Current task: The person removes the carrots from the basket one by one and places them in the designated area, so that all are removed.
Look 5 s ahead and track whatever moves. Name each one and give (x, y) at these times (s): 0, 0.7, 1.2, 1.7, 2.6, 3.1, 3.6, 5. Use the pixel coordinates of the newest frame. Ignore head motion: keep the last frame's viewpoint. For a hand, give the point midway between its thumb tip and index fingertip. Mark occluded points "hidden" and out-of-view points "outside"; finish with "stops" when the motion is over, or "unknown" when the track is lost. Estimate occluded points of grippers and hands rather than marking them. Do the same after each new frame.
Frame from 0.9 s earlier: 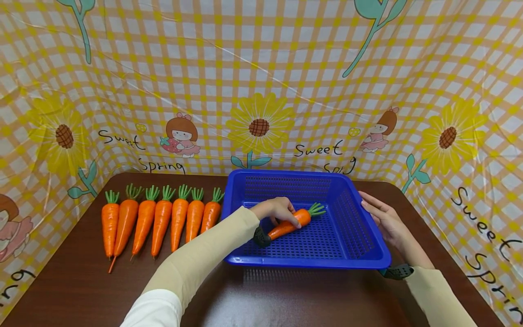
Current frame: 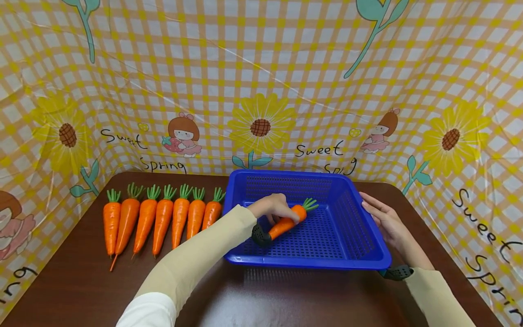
orange toy carrot with green leaves: (289, 221) (281, 208) (276, 203) (271, 196) (253, 189) (240, 185) (221, 187) (178, 214)
left hand: (306, 218) (302, 206) (298, 199) (290, 188) (271, 177) (256, 172) (235, 174) (192, 198)

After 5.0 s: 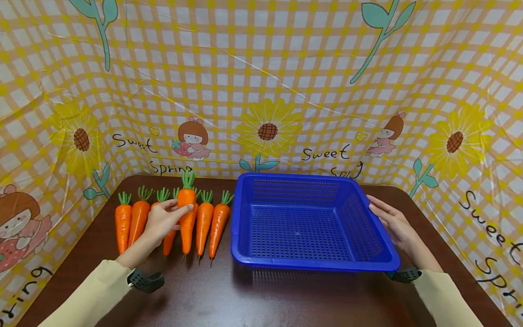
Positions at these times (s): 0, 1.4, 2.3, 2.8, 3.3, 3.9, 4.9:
orange toy carrot with green leaves: (187, 216) (126, 216) (106, 226) (106, 231) (109, 229) (110, 228) (112, 226)
left hand: (201, 201) (141, 204) (124, 215) (123, 222) (123, 219) stops

